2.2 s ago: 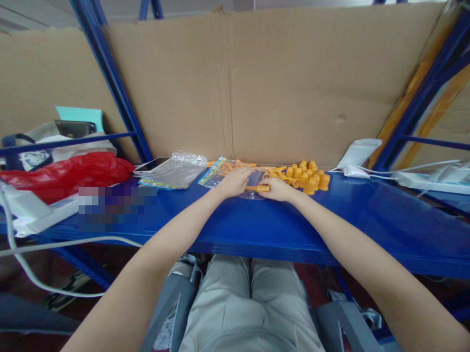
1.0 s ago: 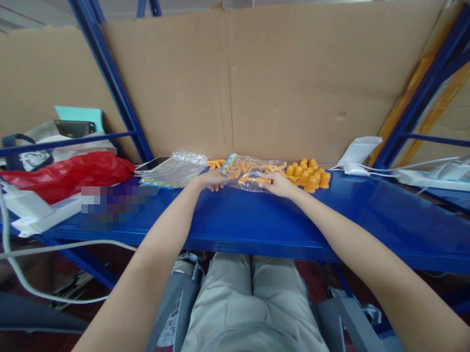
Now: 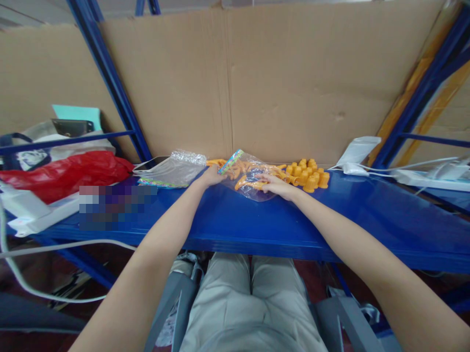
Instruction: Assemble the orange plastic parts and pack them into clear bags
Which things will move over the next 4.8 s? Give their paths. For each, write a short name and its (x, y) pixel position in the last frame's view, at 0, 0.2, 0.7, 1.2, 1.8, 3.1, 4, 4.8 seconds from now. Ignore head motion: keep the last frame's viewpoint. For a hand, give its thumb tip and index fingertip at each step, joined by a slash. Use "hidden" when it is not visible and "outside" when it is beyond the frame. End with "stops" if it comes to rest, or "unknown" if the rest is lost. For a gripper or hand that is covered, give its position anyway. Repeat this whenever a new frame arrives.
left hand: (226, 177)/(223, 173) (224, 176)/(221, 174) (224, 181)/(226, 174) (233, 182)/(235, 180) (235, 182)/(233, 178) (223, 183)/(223, 181) (221, 180)/(223, 178) (253, 179)/(252, 169)
right hand: (261, 190)/(251, 176) (263, 190)/(251, 177) (263, 181)/(258, 174) (268, 180)/(262, 162) (269, 179)/(269, 173) (259, 188)/(259, 184) (253, 189)/(253, 188) (253, 189)/(252, 189)

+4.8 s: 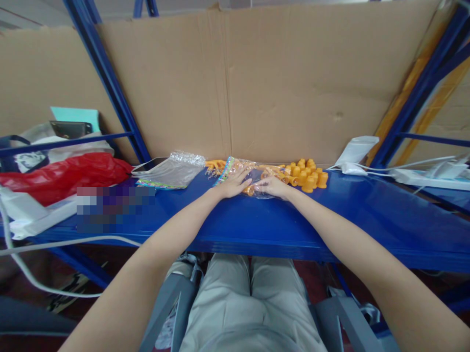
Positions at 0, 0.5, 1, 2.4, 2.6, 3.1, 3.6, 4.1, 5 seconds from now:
orange plastic toy tool with flared handle: (248, 191) (245, 191) (246, 193) (236, 191) (236, 191) (236, 192) (236, 192) (237, 191) (240, 195)
slim orange plastic toy tool: hidden hidden hidden hidden hidden (275, 167) (284, 160) (265, 178) (261, 181)
left hand: (252, 180)/(251, 169) (249, 174)/(247, 166) (251, 176)/(249, 166) (242, 174)/(237, 166) (243, 174)/(237, 167) (243, 174)/(238, 166) (243, 175)/(238, 167) (244, 175)/(238, 167) (250, 180)/(246, 171)
right hand: (252, 189)/(250, 189) (250, 186)/(253, 189) (252, 187)/(253, 188) (273, 183)/(267, 174) (271, 183)/(268, 178) (282, 172)/(277, 166) (295, 152)/(291, 148) (273, 166)/(274, 166) (261, 184)/(258, 184)

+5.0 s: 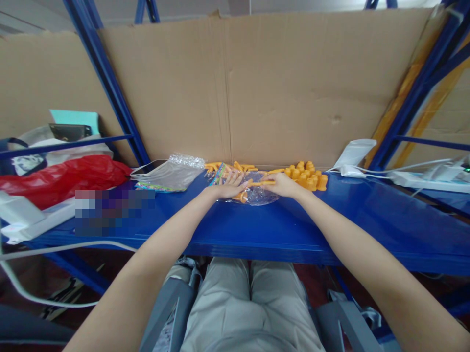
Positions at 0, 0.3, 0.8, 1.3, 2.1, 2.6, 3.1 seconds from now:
left hand: (249, 182)/(245, 174) (251, 184)/(246, 173) (256, 185)/(252, 174) (259, 187)/(254, 174) (248, 180)/(242, 171) (252, 183)/(247, 172) (252, 182)/(248, 174)
right hand: (261, 186)/(258, 186) (254, 192)/(246, 186) (256, 194)/(249, 187) (256, 193)/(249, 187) (257, 195)/(248, 189) (254, 188)/(248, 177) (255, 178)/(258, 176)

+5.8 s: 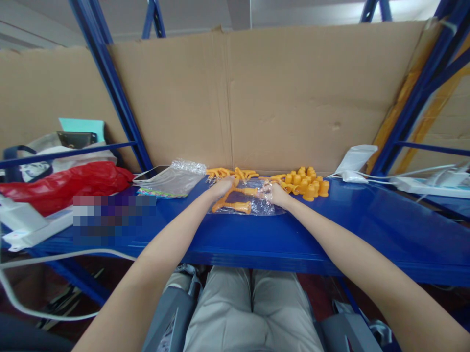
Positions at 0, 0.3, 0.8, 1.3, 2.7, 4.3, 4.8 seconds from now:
orange plastic toy hammer: hidden hidden (276, 180) hidden (272, 182) (263, 185) (263, 186)
right hand: (251, 195)/(257, 199) (254, 193)/(254, 194) (282, 181)/(278, 182) unknown

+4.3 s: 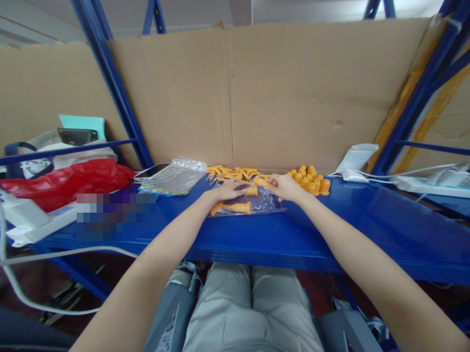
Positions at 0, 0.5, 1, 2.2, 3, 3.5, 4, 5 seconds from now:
orange plastic toy hammer: (264, 183) (263, 185) (261, 185) (255, 188) (257, 190) (258, 190) (258, 189) (254, 188)
right hand: (266, 186)/(267, 185) (267, 187)/(267, 188) (268, 186)/(267, 190) (261, 189)/(261, 190) (266, 186)/(255, 183) (269, 186)/(270, 186) (267, 186)/(270, 186) (261, 185)/(263, 185)

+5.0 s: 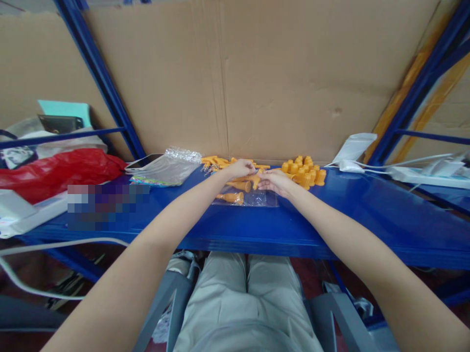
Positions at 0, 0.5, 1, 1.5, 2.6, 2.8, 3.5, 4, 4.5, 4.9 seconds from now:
clear plastic bag with colorful header: (243, 193) (244, 192) (244, 192) (243, 190) (242, 188) (243, 188) (243, 188) (242, 188) (243, 185) (242, 183)
orange plastic toy tool: hidden hidden hidden hidden hidden (266, 172) (267, 175) (267, 171) (279, 162) (294, 149)
left hand: (254, 172)/(253, 173) (249, 168)/(250, 166) (233, 167)/(234, 169) (241, 173)/(236, 185) (241, 177)/(234, 187) (241, 177)/(233, 187) (241, 177)/(233, 186) (243, 177)/(234, 185) (241, 177)/(235, 184) (239, 176)/(236, 182)
right hand: (257, 175)/(259, 176) (254, 178)/(257, 182) (255, 181)/(257, 179) (252, 181)/(254, 182) (254, 179)/(250, 177) (273, 163)/(272, 163) (267, 181)/(258, 173) (267, 181)/(264, 176) (283, 156)/(280, 153) (288, 147)/(294, 137)

